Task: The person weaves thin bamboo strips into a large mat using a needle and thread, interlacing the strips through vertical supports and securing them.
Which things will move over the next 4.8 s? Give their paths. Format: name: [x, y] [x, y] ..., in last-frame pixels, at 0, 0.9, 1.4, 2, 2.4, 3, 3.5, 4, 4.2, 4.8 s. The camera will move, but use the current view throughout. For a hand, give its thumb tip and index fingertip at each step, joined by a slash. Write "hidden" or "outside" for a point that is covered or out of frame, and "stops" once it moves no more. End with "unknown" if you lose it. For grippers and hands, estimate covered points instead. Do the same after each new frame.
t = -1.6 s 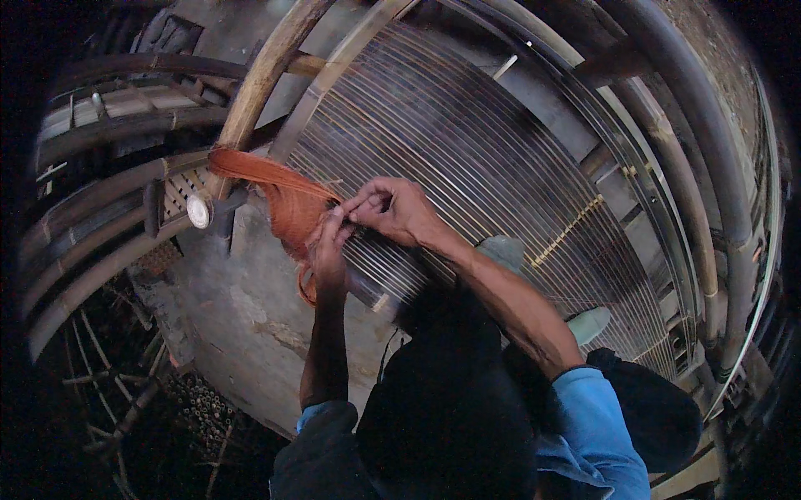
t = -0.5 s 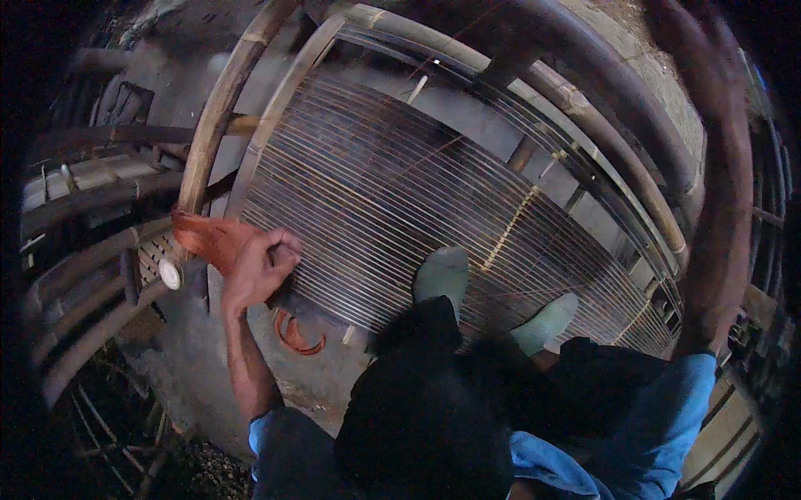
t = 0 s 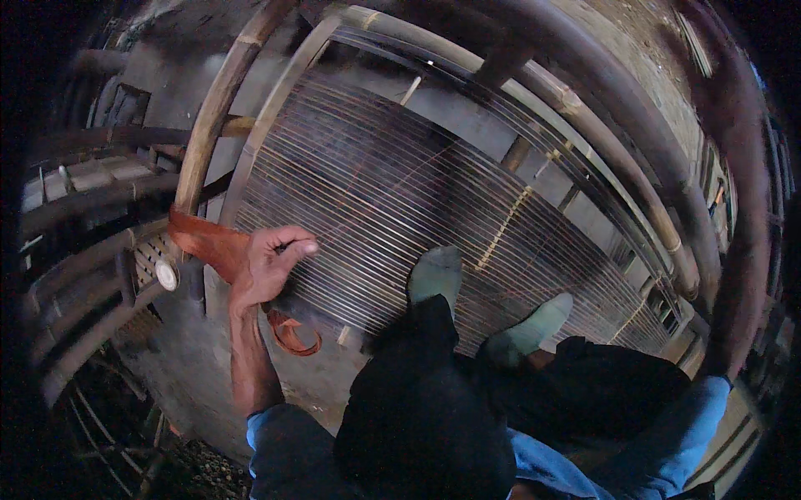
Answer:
orange thread bundle: [223, 247] [231, 256] [250, 295] [272, 303] [261, 330] [200, 250] [200, 250] hidden hidden hidden
single orange thread strand: [413, 172] [410, 177] [451, 161] hidden hidden [572, 114] [633, 253] [660, 315] [646, 299] [572, 307]
left hand: [310, 250]/[309, 248] [312, 275]/[306, 271] [297, 285]/[287, 290] [318, 324]/[302, 323] [272, 354]/[247, 338] [298, 273]/[285, 249] [618, 252]/[620, 244] [653, 291]/[654, 286] [621, 255]/[618, 250] [530, 170]/[521, 169]

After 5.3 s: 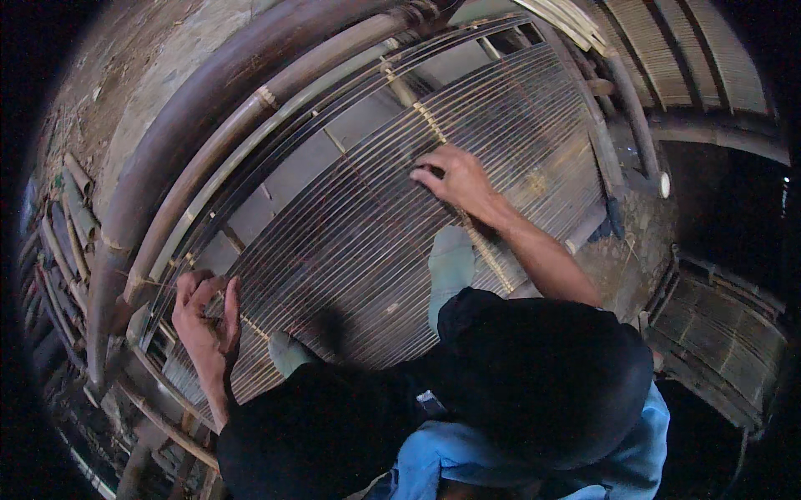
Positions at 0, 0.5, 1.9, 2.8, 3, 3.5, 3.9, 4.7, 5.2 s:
single orange thread strand: [332, 225] [354, 212] [360, 208] [376, 226] [361, 229] [344, 225] [352, 222] [380, 214] [374, 206]
left hand: [227, 285]/[219, 284] [281, 264]/[272, 264] [353, 255]/[347, 252] [299, 267]/[298, 266] [268, 244]/[269, 245] [184, 217]/[190, 210] [155, 241]/[160, 223] [295, 213]/[295, 216] [336, 206]/[338, 207]
right hand: [421, 171]/[428, 163] [409, 184]/[417, 181] [418, 171]/[426, 170] [416, 239]/[420, 249] [429, 240]/[432, 249] [453, 251]/[460, 261] [451, 270]/[459, 269] [434, 188]/[437, 183] [425, 186]/[428, 184]

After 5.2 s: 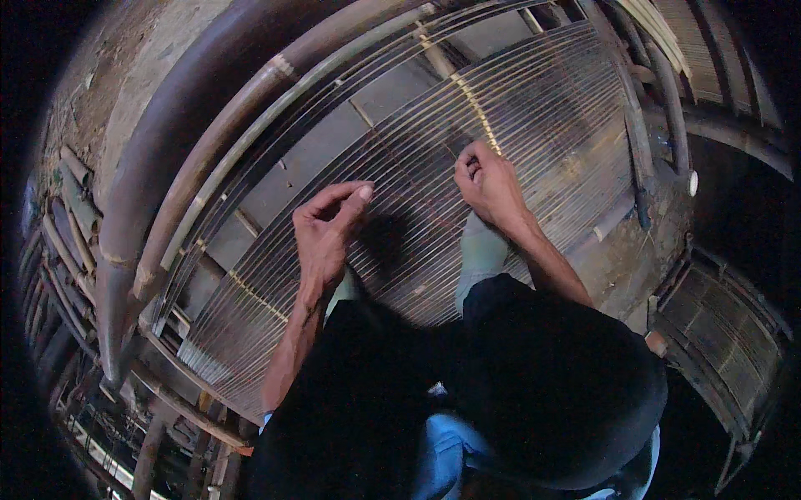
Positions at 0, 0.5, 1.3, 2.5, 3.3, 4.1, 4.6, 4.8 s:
single orange thread strand: [407, 187] [389, 192] [380, 170] [432, 155] [520, 88] [568, 96] [558, 92] [565, 91]
left hand: [367, 191]/[367, 189] [356, 199]/[356, 185] [369, 162]/[376, 158] [338, 181]/[339, 184] [499, 74]/[486, 80] [543, 85]/[536, 84] [539, 76]/[534, 75] [553, 77]/[548, 76]
right hand: [461, 166]/[463, 163] [419, 177]/[409, 169] [386, 169]/[409, 154] [536, 68]/[540, 70] [565, 77]/[567, 81] [607, 108]/[594, 109] [598, 110]/[589, 98] [598, 104]/[590, 97]

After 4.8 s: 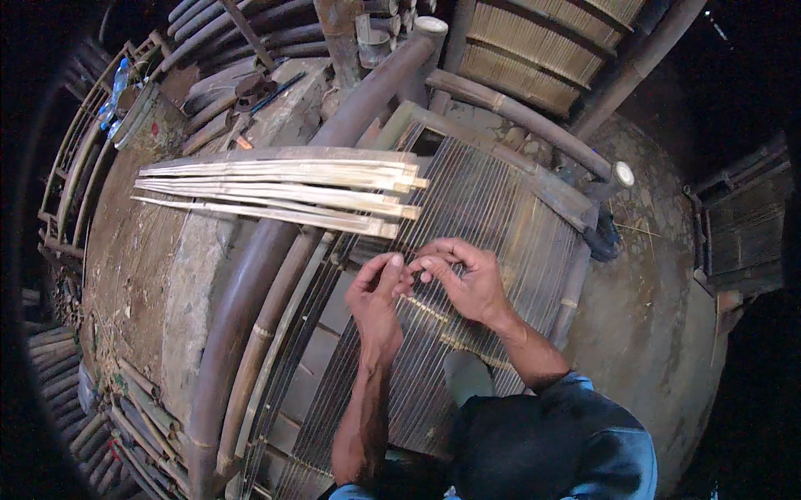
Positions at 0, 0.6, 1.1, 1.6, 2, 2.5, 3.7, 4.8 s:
single orange thread strand: [407, 265] [420, 261] [425, 256] [403, 258] [403, 265] [400, 265] [400, 276] [410, 281]
left hand: [396, 260]/[398, 257] [409, 259]/[413, 253] [415, 254]/[421, 247] [390, 258]/[400, 252] [391, 263]/[402, 255] [380, 259]/[392, 249] [378, 263]/[387, 253] [404, 279]/[412, 281]
right hand: [427, 258]/[425, 254] [428, 262]/[430, 259] [430, 257]/[432, 256] [413, 257]/[416, 252] [415, 271]/[416, 266] [414, 266]/[415, 261] [411, 285]/[416, 283] [418, 285]/[419, 283]

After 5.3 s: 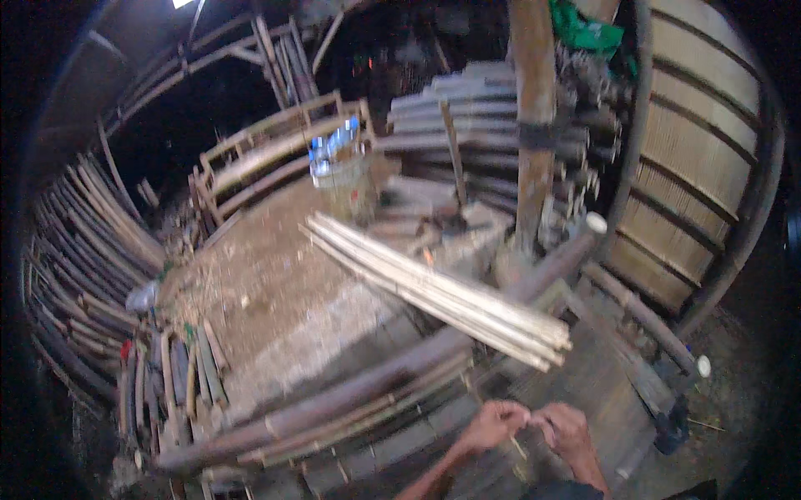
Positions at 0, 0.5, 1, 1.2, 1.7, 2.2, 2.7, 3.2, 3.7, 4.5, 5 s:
single orange thread strand: [531, 417] [540, 421] [543, 414] [532, 411] [530, 412] [528, 409] [540, 415] [551, 447] [566, 424] [542, 417] [545, 419]
left hand: [527, 417]/[529, 420] [536, 420]/[536, 420] [536, 413]/[540, 406] [528, 411]/[532, 404] [529, 414]/[528, 395] [523, 403]/[518, 393] [533, 418]/[503, 437] [548, 474]/[528, 478] [555, 428]/[556, 418] [539, 418]/[539, 403] [540, 421]/[533, 402]
right hand: [539, 420]/[538, 417] [547, 421]/[545, 426] [541, 414]/[540, 415] [535, 413]/[537, 412] [534, 414]/[534, 408] [536, 410]/[539, 397] [545, 413]/[545, 407] [550, 438]/[553, 434] [574, 419]/[576, 418] [550, 418]/[559, 418] [548, 421]/[550, 413]

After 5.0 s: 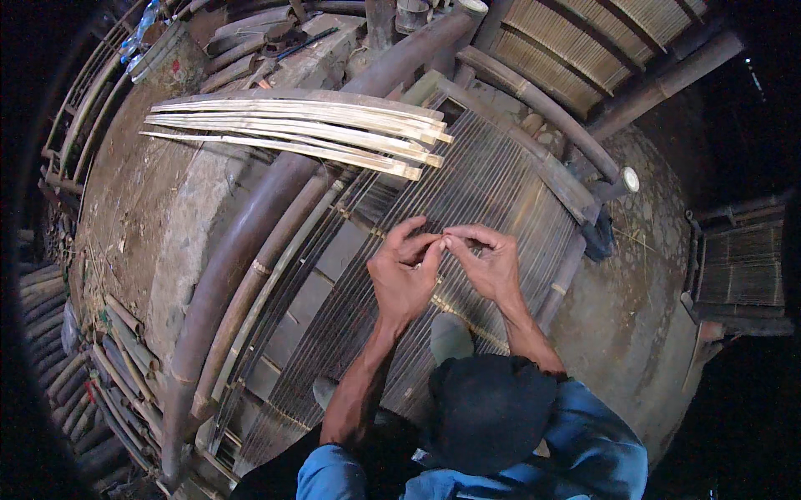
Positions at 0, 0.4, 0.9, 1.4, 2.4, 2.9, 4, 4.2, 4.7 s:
single orange thread strand: [443, 239] [436, 237] [442, 238] [457, 284] hidden hidden hidden hidden hidden
thin dark bamboo strip: hidden hidden hidden hidden [330, 234] [335, 242] [316, 305] [316, 305] [307, 330]
left hand: [438, 243]/[421, 220] [431, 240]/[414, 221] [435, 235]/[428, 230] [459, 301]/[427, 328] [303, 298]/[299, 274] [303, 306]/[299, 293] [265, 405]/[254, 388] [267, 410]/[253, 401] [273, 401]/[269, 398]
right hand: [448, 242]/[447, 230] [445, 239]/[449, 234] [451, 244]/[450, 237] [457, 266]/[459, 260] [424, 179]/[417, 162] [388, 181]/[383, 160] [342, 257]/[338, 240] [318, 306]/[320, 292] [327, 311]/[328, 295]

